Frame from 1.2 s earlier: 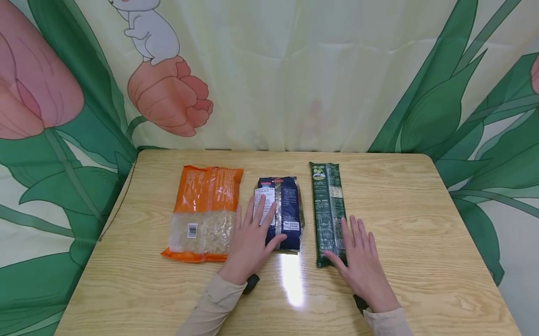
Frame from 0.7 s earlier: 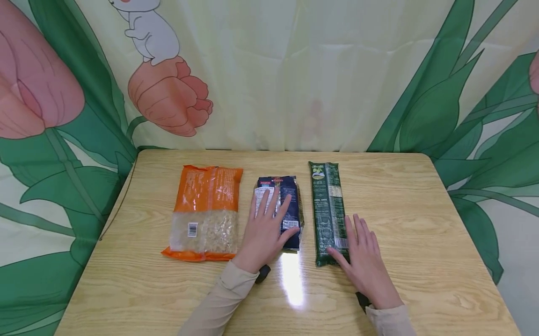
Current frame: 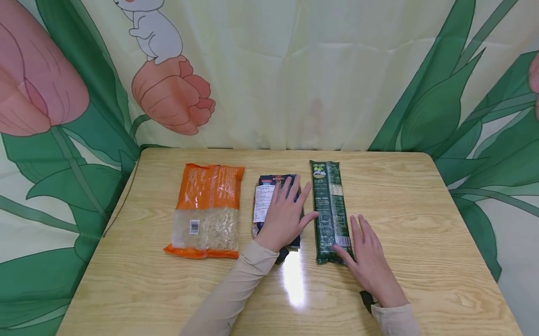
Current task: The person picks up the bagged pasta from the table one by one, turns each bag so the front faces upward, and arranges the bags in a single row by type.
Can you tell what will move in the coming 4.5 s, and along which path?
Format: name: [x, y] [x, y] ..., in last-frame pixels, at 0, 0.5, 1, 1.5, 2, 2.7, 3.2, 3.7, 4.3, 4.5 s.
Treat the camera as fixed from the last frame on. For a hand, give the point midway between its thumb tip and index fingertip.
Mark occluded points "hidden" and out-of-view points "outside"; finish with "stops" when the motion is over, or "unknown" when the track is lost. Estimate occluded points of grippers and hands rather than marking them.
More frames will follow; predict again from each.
left hand: [318, 198] [327, 184] [333, 169] [331, 163] [328, 159] [324, 163] [326, 166] [328, 163] stops

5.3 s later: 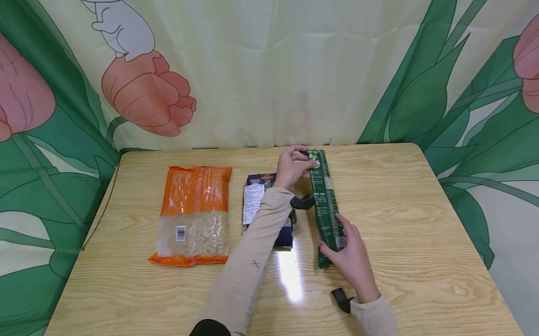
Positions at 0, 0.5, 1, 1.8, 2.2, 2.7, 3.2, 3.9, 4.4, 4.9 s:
left hand: [316, 155] [316, 157] [318, 154] [316, 162] [317, 163] [314, 160] [314, 159] [316, 162] [311, 166] [317, 167]
right hand: [332, 229] [334, 228] [341, 230] [343, 228] [344, 228] [343, 225] [336, 222] stops

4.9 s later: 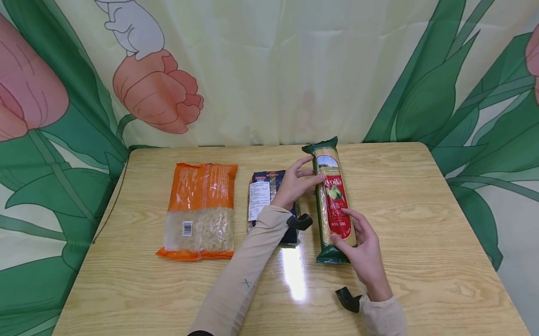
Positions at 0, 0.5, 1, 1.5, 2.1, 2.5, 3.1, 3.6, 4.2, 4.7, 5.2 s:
left hand: [322, 165] [321, 165] [320, 164] [322, 164] [325, 162] [327, 166] [327, 170] [326, 168] [304, 165] [275, 163] [261, 172]
right hand: [341, 221] [338, 219] [344, 220] [347, 216] [351, 209] [352, 209] [358, 215] [352, 208] [335, 206] [315, 208] [300, 212]

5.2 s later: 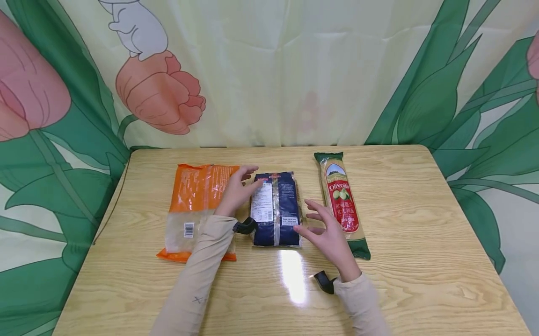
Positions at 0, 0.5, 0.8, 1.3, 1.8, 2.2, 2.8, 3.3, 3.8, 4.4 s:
dark blue bag of fusilli pasta: [275, 209] [275, 209] [275, 209] [276, 209] [278, 210] [281, 207] [283, 207] [286, 206] [292, 205] [291, 202]
left hand: [263, 174] [259, 180] [260, 181] [261, 183] [262, 183] [263, 180] [266, 180] [271, 181] [273, 182] [270, 179]
right hand: [303, 214] [295, 219] [294, 220] [295, 220] [289, 219] [286, 217] [286, 216] [292, 214] [300, 211] [304, 212]

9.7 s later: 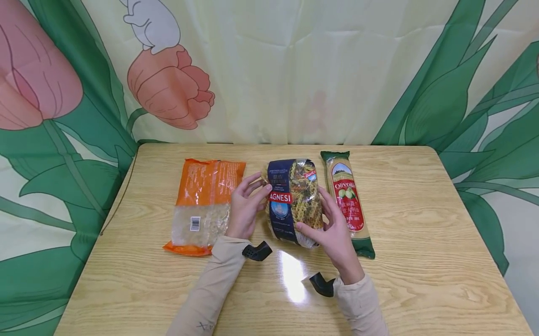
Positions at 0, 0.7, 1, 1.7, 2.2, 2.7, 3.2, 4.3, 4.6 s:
left hand: [269, 180] [269, 179] [271, 179] [270, 180] [270, 176] [269, 178] [269, 180] [240, 179] [223, 180]
right hand: [311, 204] [313, 204] [316, 203] [316, 200] [311, 195] [308, 195] [310, 197] [281, 199] [266, 204]

